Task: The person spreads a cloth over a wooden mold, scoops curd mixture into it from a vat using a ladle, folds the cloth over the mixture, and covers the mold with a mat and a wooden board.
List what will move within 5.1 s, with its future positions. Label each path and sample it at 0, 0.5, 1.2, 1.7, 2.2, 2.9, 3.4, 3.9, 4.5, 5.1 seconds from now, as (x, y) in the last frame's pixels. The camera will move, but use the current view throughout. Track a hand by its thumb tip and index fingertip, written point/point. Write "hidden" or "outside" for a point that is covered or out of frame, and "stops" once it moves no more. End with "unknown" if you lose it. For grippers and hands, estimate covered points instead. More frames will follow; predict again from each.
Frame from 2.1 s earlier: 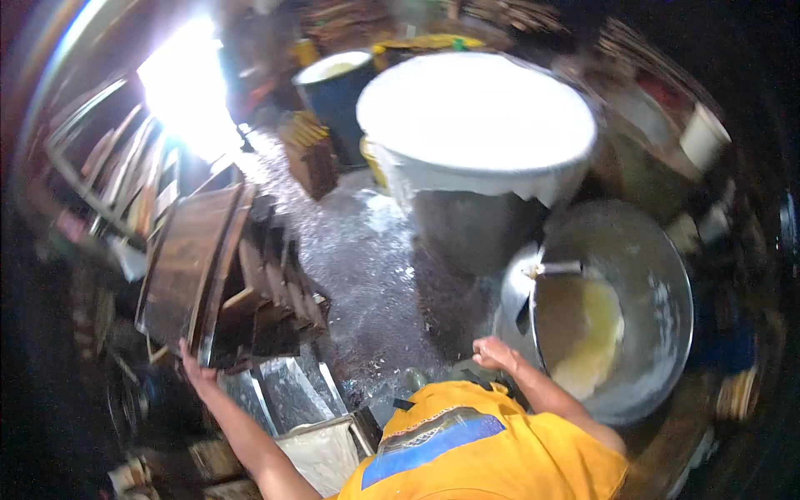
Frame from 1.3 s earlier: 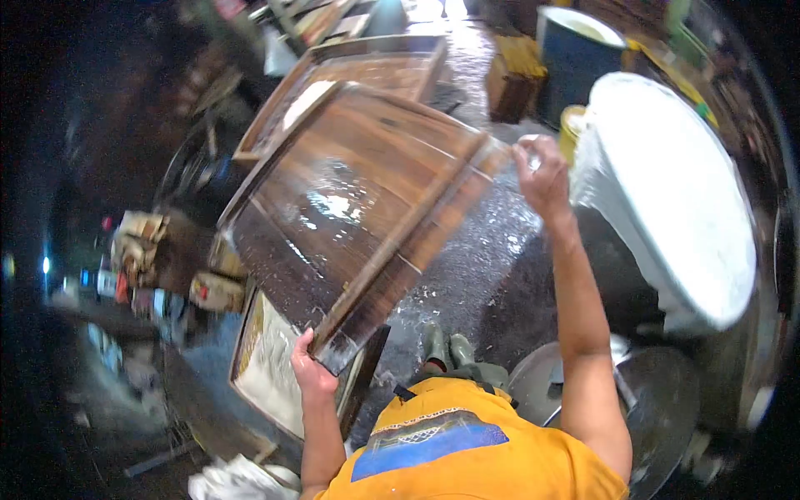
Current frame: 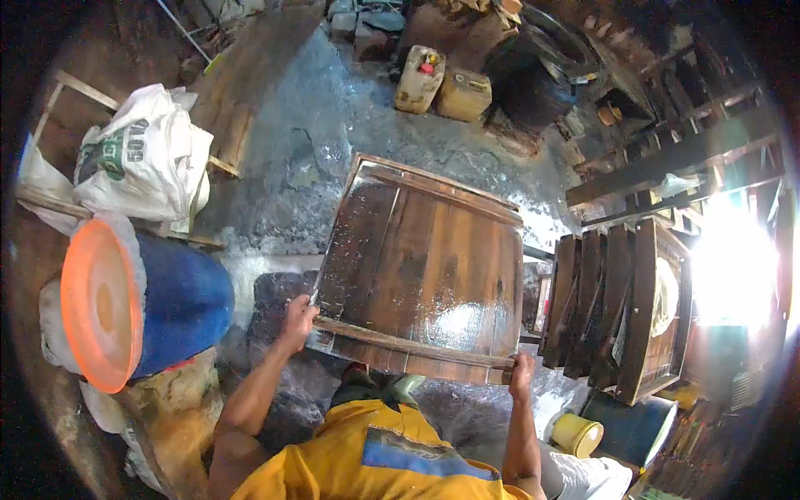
flat wooden board with battens: (422, 269) (419, 264) (433, 247) (433, 247) (433, 247) (433, 247) (433, 247) (433, 247) hidden hidden
square wooden mold with grid bottom: (658, 312) (658, 312) (658, 312) (658, 312) (658, 312) (646, 302) (623, 325) (595, 341) (447, 253) (448, 257)
cream-white cloth: (665, 297) (665, 297) (665, 297) (665, 297) (665, 297) (670, 282) (653, 304) (623, 322) (452, 227) (449, 221)
left hand: (314, 310)/(315, 311) (318, 303)/(316, 305) (384, 296)/(374, 278) (411, 310)/(405, 283) (480, 279)/(465, 260) (624, 303)/(619, 277) (595, 264)/(588, 253) (528, 307)/(529, 284) (348, 261)/(352, 243) (319, 317)/(318, 310)
right hand: (521, 352)/(512, 363) (506, 336)/(505, 343) (478, 421)/(482, 428) (466, 434)/(463, 437) (650, 390)/(649, 391) (667, 360)/(664, 354) (617, 426)/(605, 418) (640, 407)/(635, 400) (547, 292)/(541, 294) (531, 343)/(529, 336)

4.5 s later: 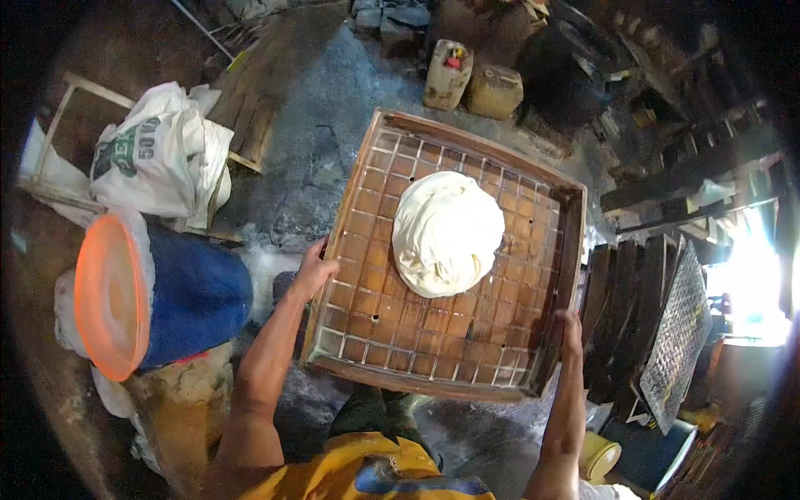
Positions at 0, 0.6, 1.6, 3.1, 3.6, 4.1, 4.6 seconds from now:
square wooden mold with grid bottom: (448, 260) (448, 266) (454, 276) (442, 282) (453, 282) (462, 286) (432, 268)
cream-white cloth: (448, 234) (437, 223) (443, 217) (460, 249) (470, 254) (481, 257) (456, 248)
left hand: (337, 264)/(344, 246) (309, 317)/(313, 309) (308, 297)/(312, 292) (365, 223)/(372, 230) (369, 282)/(368, 265) (371, 285)/(369, 265) (363, 276)/(358, 252)
right hand: (563, 310)/(557, 310) (535, 366)/(535, 357) (532, 345)/(525, 343) (576, 248)/(592, 230) (587, 287)/(593, 274) (596, 280)/(601, 277) (522, 267)/(536, 260)

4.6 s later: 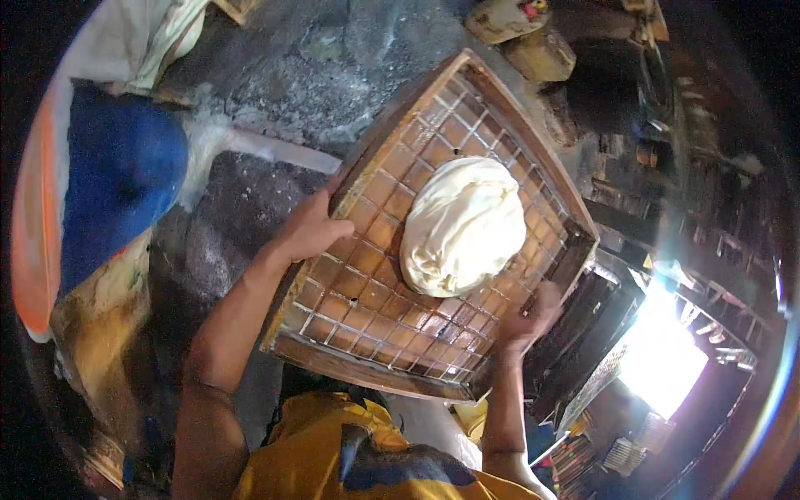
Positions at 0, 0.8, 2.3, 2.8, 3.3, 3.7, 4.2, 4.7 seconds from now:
square wooden mold with grid bottom: (431, 244) (569, 423) stops
cream-white cloth: (462, 226) (594, 361) (507, 447) (508, 401) (499, 423) (536, 437) (526, 430) (495, 402)
left hand: (347, 227)/(345, 184) (560, 323)/(606, 275) (499, 471)/(526, 449) (513, 428)/(514, 416) (510, 446)/(519, 439) (572, 453)/(561, 457) (545, 456)/(547, 454) (514, 435)/(521, 427)
right hand: (523, 288)/(538, 287) (626, 495)/(640, 478) (534, 464)/(543, 468) (520, 473)/(531, 477) (506, 436)/(508, 423) (526, 473)/(552, 448) (523, 453)/(526, 442) (495, 418)/(496, 406)

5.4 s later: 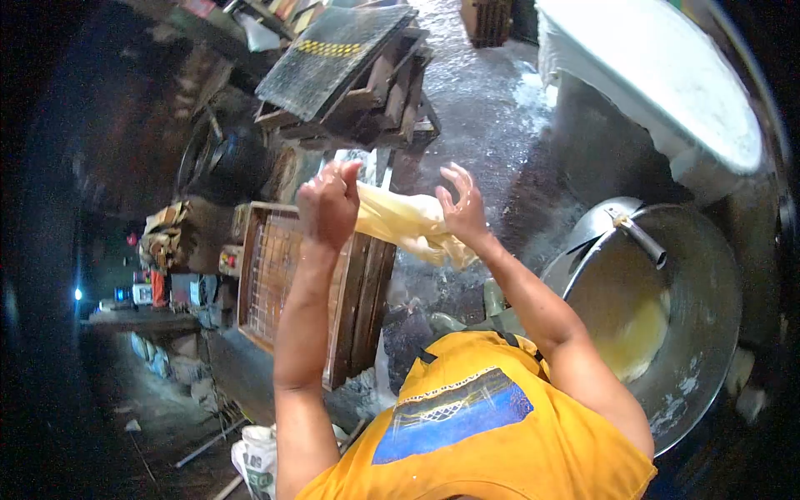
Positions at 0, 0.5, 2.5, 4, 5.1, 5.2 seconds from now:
cream-white cloth: (400, 221) (328, 325) (199, 418) (262, 411) (201, 422) (194, 413)
left hand: (356, 163)/(348, 173) (284, 340)/(271, 330) unknown
right hand: (438, 190)/(448, 166) (298, 271)/(290, 265) (345, 298)/(348, 282) (255, 95)/(224, 81) (237, 13)/(237, 1) (247, 15)/(247, 4)

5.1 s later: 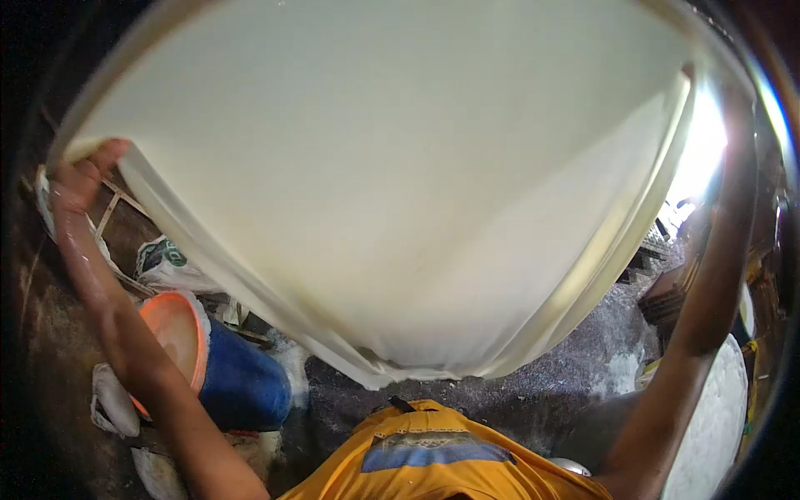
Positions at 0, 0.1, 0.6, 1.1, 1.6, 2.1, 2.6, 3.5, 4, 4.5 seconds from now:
cream-white cloth: (394, 181) (391, 173) (388, 157) (390, 193) (402, 247) (413, 282) (413, 267) (435, 253) (431, 259) (411, 268)
left hand: (94, 146)/(105, 133) (90, 100)/(95, 93) (163, 48)/(156, 48) (207, 62)/(203, 58) (265, 155)/(266, 156) (359, 224)/(355, 214) (468, 224)/(464, 206) (477, 288)/(480, 285) (486, 304)/(489, 306) (344, 253)/(342, 252)
right hand: (668, 147)/(670, 140) (665, 152)/(667, 145) (601, 135)/(605, 132) (532, 83)/(537, 82) (495, 102)/(499, 103) (492, 245)/(488, 248) (485, 245)/(481, 248) (532, 291)/(530, 284) (537, 312)/(539, 307) (514, 317)/(515, 305)

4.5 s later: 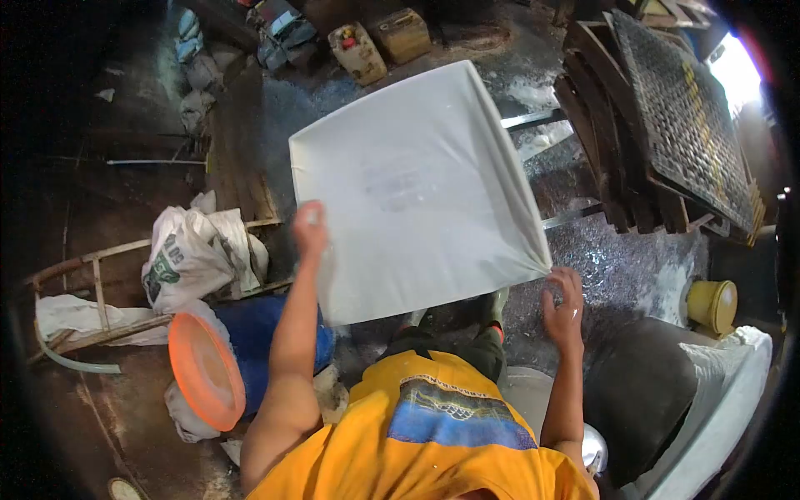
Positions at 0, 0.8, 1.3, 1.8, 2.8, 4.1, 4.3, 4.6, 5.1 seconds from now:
cream-white cloth: (412, 200) (417, 209) (417, 200) (413, 188) (495, 255) stops
large metal ladle: (592, 450) (592, 450) (592, 450) (592, 450) (625, 422) (524, 390) (525, 393) (521, 414) (539, 468)
left hand: (321, 211)/(319, 207) (289, 229)/(286, 227) (341, 266)/(336, 258) (340, 277)/(344, 274) (471, 310)/(465, 311) (578, 411)/(592, 394) (578, 419)/(589, 404) (571, 423)/(578, 410) (536, 385)/(546, 370)
right hand: (549, 290)/(551, 277) (335, 208)/(335, 189) (430, 257)/(440, 257) (429, 263)/(439, 253) (611, 441)/(615, 441) (491, 404)/(490, 404) (489, 412)/(487, 410) (485, 443)/(483, 441) outside

